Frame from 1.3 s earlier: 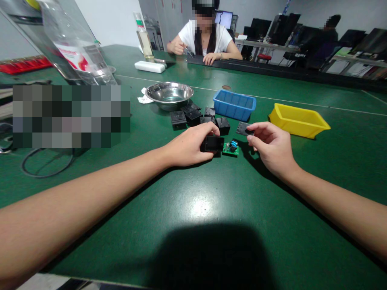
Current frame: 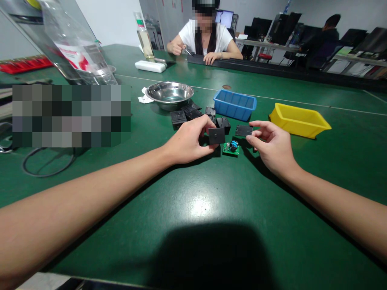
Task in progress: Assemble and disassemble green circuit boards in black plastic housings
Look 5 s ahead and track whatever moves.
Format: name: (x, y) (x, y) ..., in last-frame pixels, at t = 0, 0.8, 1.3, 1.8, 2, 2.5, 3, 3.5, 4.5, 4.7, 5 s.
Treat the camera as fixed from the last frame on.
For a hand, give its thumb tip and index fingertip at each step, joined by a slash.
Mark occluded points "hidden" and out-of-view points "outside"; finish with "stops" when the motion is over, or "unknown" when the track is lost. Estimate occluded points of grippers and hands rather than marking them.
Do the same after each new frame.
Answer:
left hand: (215, 146)/(213, 135) (214, 143)/(212, 129) (216, 138)/(211, 131) (214, 145)/(212, 129) (214, 146)/(212, 133) (208, 143)/(212, 132) (207, 141)/(213, 130) (210, 144)/(214, 134) stops
right hand: (246, 138)/(248, 126) (246, 138)/(251, 127) (245, 138)/(250, 127) (245, 138)/(250, 128) (246, 138)/(250, 127) (246, 139)/(250, 128) (246, 139)/(250, 127) (245, 138)/(251, 126) (243, 138)/(248, 127) (244, 137)/(248, 129) (249, 131)/(250, 139)

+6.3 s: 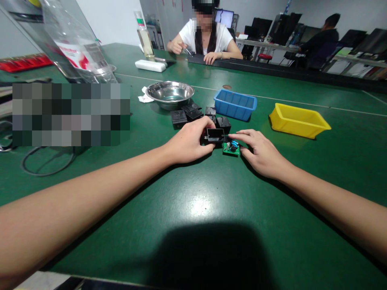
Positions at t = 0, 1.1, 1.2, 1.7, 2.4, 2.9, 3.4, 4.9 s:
black plastic housing marked SPD: (215, 136) (214, 136) (214, 136) (214, 137) (214, 136) (215, 136) (215, 136) (220, 146)
flat black plastic cover: (239, 140) (244, 132) (244, 133) (238, 141) (237, 139) (237, 140) hidden (239, 140)
left hand: (212, 145)/(214, 134) (213, 146)/(214, 135) (213, 146)/(214, 136) (213, 146)/(214, 136) (214, 146)/(214, 135) (214, 146)/(214, 135) (214, 146)/(214, 135) (217, 149)/(222, 141)
right hand: (240, 148)/(227, 139) (243, 140)/(245, 127) (244, 140)/(244, 127) (246, 141)/(245, 133) (239, 147)/(239, 143) (243, 147)/(233, 143) (244, 149)/(228, 142) (233, 156)/(235, 155)

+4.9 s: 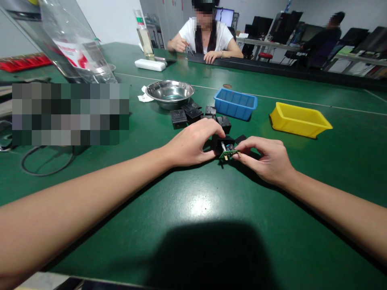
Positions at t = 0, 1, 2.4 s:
black plastic housing marked SPD: (220, 146) (217, 153) (219, 126)
left hand: (218, 149)/(222, 141) (227, 164)/(227, 150) (212, 118)/(214, 120)
right hand: (234, 156)/(235, 155) (238, 150)/(240, 154) (238, 149)/(234, 148)

